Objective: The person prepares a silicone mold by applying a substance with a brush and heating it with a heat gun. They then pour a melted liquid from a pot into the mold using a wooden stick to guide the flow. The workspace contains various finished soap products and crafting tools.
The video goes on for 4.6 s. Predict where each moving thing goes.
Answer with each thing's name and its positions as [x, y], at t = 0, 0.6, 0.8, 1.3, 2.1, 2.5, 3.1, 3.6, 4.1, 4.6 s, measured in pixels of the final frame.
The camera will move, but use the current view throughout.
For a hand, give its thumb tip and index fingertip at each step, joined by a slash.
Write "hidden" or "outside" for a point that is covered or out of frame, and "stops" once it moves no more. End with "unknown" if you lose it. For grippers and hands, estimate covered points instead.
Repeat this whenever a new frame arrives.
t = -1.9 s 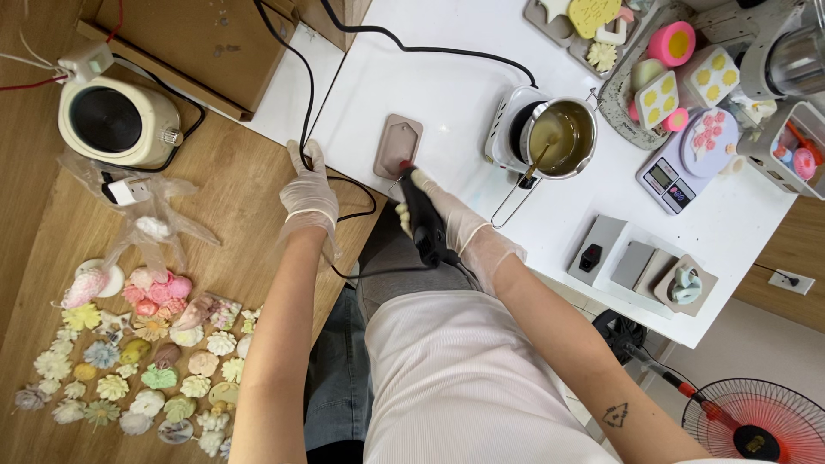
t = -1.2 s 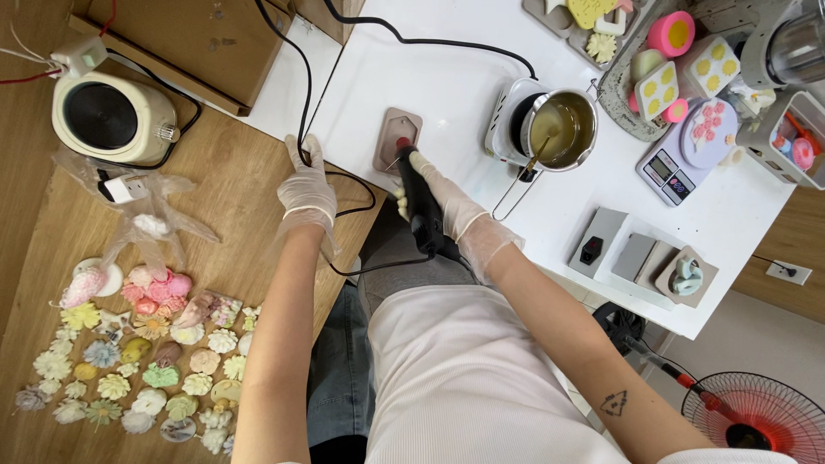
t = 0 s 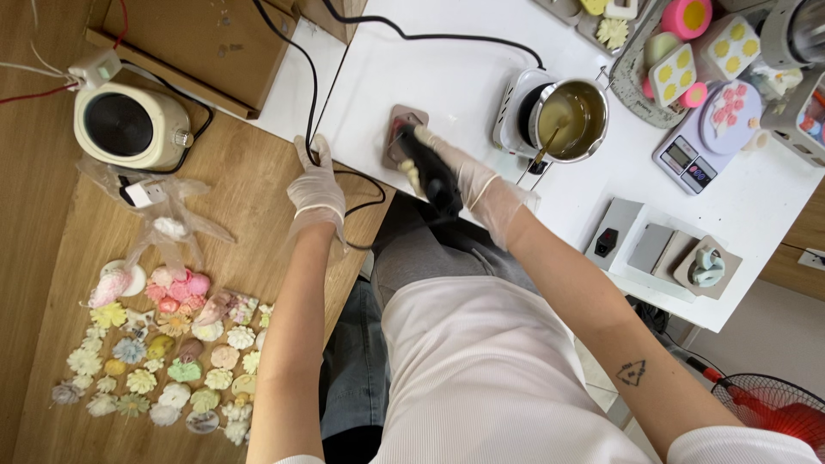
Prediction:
black heat gun with red nozzle: [427, 168] [438, 163] [419, 166] [417, 173] [419, 197] [434, 203] [427, 193] [424, 179] [423, 155] [376, 131]
left hand: [314, 204]/[308, 135] [315, 201]/[307, 133] [313, 201]/[309, 133] [313, 206]/[307, 136] [311, 203]/[307, 133] [310, 204]/[307, 135] [311, 202]/[306, 133] [313, 206]/[303, 138] [359, 179]/[344, 169] [385, 196]/[387, 199]
right hand: [415, 129]/[406, 164] [426, 118]/[403, 158] [420, 119]/[402, 151] [411, 130]/[397, 160] [404, 151]/[404, 188] [417, 154]/[413, 179] [419, 138]/[412, 168] [417, 134]/[403, 171] [423, 132]/[415, 116] [362, 107]/[360, 74]

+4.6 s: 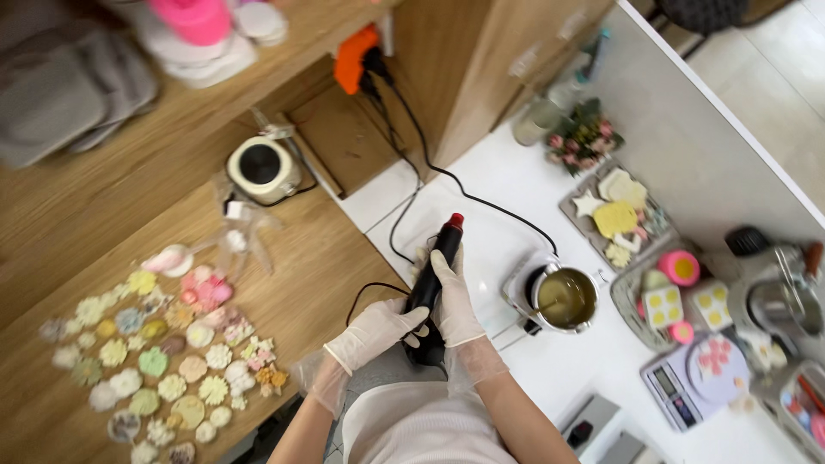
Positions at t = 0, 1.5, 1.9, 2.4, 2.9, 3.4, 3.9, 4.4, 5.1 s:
black heat gun with red nozzle: [433, 277] [316, 231] [345, 251] stops
rectangular silicone mold with hexagonal cavity: [455, 278] [455, 278] [455, 278] [464, 269] [509, 267] [490, 277] stops
steel melting pot with wire handle: [565, 298] [565, 298] [565, 298] [565, 298] [565, 298] [565, 298] [565, 298] [565, 298] [634, 333]
gold stirring spoon: [555, 333] [555, 333] [555, 333] [555, 333] [562, 327] [535, 324] stops
left hand: [424, 313]/[422, 320] [342, 259]/[328, 259] [428, 280]/[401, 250] [460, 299]/[446, 250] [503, 290]/[490, 241] [477, 293]/[467, 248] [383, 288]/[393, 270] [443, 285]/[437, 270] [530, 332]/[514, 347]
right hand: [434, 252]/[441, 236] [655, 317]/[634, 303] [643, 335]/[632, 321] [606, 343]/[595, 326] [604, 355]/[595, 338] [575, 360]/[566, 345] [428, 296]/[443, 291] [460, 326]/[461, 318] [553, 350]/[562, 321]

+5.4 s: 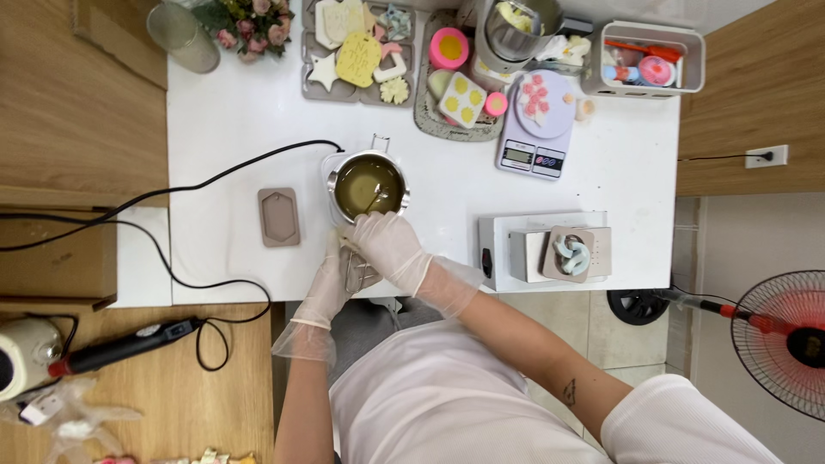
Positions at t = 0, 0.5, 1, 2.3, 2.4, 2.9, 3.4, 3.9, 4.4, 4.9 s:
steel melting pot with wire handle: [367, 188] [372, 189] [310, 202] [260, 213] stops
gold stirring spoon: [371, 206] [390, 193] [325, 182] [273, 186] [272, 187] [276, 186] stops
left hand: [333, 234]/[369, 239] [372, 234]/[375, 259] [315, 261]/[321, 280] [268, 266]/[276, 278] [268, 265]/[274, 278] [274, 266]/[277, 275] [271, 266]/[275, 277] stops
right hand: [351, 241]/[354, 228] [392, 181]/[394, 181] [310, 179]/[306, 176] [257, 167]/[252, 179] [259, 167]/[254, 179] [263, 166]/[257, 178] stops

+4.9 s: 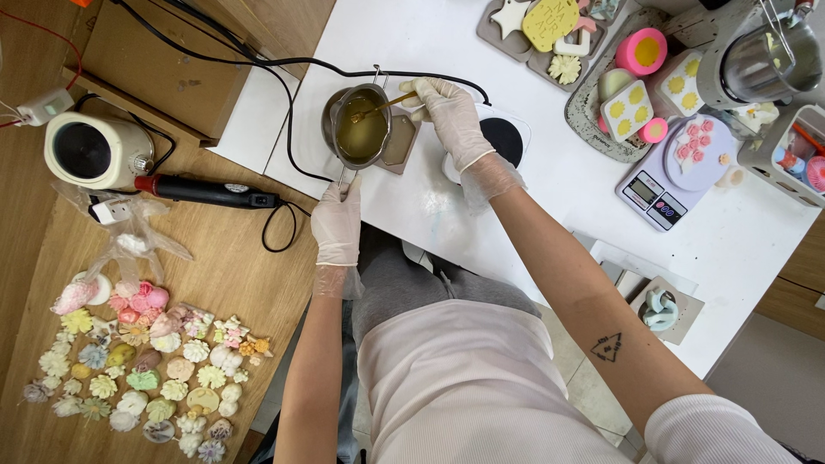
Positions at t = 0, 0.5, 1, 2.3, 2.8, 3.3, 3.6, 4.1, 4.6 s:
steel melting pot with wire handle: [358, 125] [359, 124] [360, 124] [352, 124] [421, 140] [495, 134] [491, 135] [479, 127] [479, 127]
gold stirring spoon: [385, 104] [386, 105] [387, 105] [380, 109] [443, 109] [540, 126] [526, 128] [516, 126] [498, 129]
left hand: [358, 181]/[352, 190] [359, 180]/[354, 190] [359, 180]/[352, 190] [359, 178]/[360, 198] [411, 198]/[408, 219] [481, 184]/[471, 206] [480, 185]/[469, 191] [355, 163]/[341, 153] outside
right hand: [417, 81]/[402, 90] [419, 81]/[404, 90] [421, 80]/[406, 89] [417, 77]/[399, 95] [490, 70]/[470, 84] [596, 114]/[571, 115] [571, 123]/[548, 119] [557, 113]/[552, 107] [567, 89]/[570, 76]

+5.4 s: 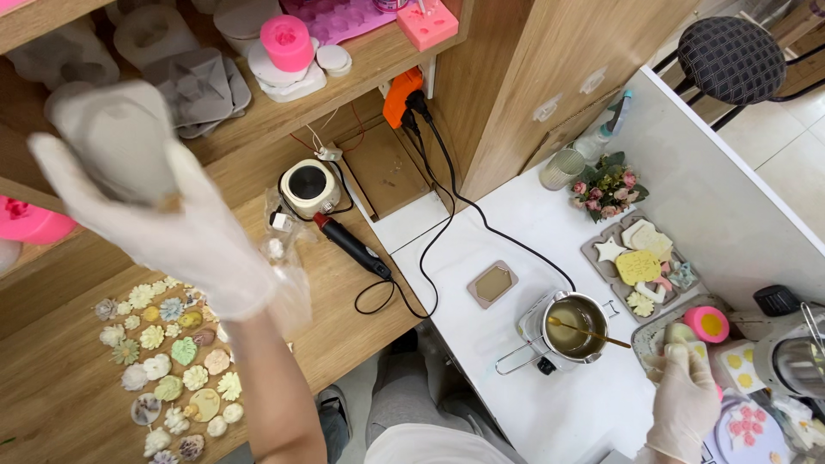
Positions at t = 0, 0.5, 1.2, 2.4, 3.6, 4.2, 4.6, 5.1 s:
steel melting pot with wire handle: [574, 327] [574, 327] [572, 357] [503, 303] [630, 443] [643, 458] [639, 459] outside
gray silicone mold with round cavity: [122, 144] [576, 430] [623, 418] [625, 421] outside outside outside outside
left hand: [177, 157]/[54, 154] [596, 457]/[591, 389] [554, 378]/[545, 400] [489, 340]/[475, 365] outside outside outside outside
right hand: [675, 341]/[668, 336] [585, 408]/[569, 391] [639, 417]/[638, 410] [637, 426]/[644, 434] outside outside outside outside

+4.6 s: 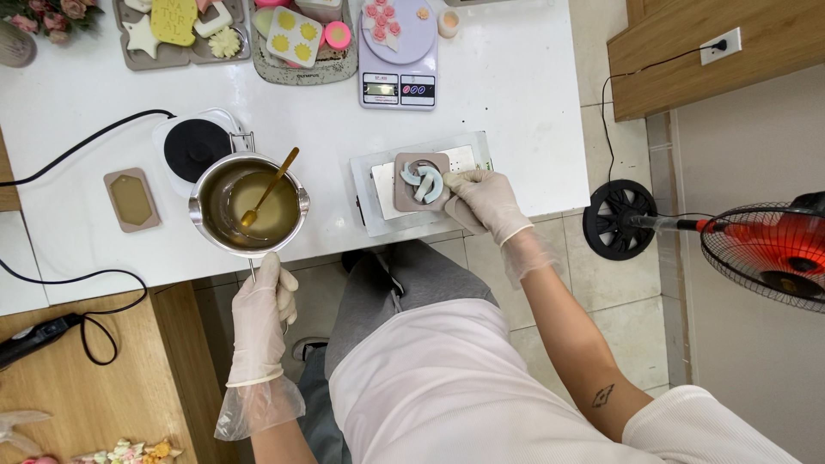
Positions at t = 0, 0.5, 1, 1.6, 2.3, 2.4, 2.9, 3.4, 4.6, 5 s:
steel melting pot with wire handle: [249, 205] [264, 204] [271, 204] [280, 204] [273, 227] [281, 223] [302, 220] [315, 220] [324, 218] [323, 219]
gold stirring spoon: [271, 186] [271, 186] [271, 186] [271, 186] [271, 186] [271, 186] [313, 220] [306, 217] [319, 204] [320, 202]
gray silicone mold with round cavity: [463, 214] [505, 206] [492, 212] [454, 172] [377, 202] stops
square mold holding pale blue pieces: [421, 182] [467, 185] [462, 178] [444, 191] [421, 210] stops
left hand: [269, 256]/[289, 285] [281, 256]/[299, 286] [288, 253]/[301, 286] [296, 259]/[309, 290] [306, 273]/[323, 301] [319, 271]/[333, 297] [341, 266]/[355, 287] [353, 272]/[365, 291] [354, 272]/[357, 286] [353, 272]/[357, 286]
right hand: [444, 177]/[447, 186] [489, 171]/[493, 181] [486, 171]/[485, 184] [456, 149]/[454, 144] [347, 186]/[343, 155] [335, 169]/[332, 139] [326, 166]/[329, 169] [319, 162]/[311, 174] [333, 154]/[323, 164] [334, 149]/[324, 161]

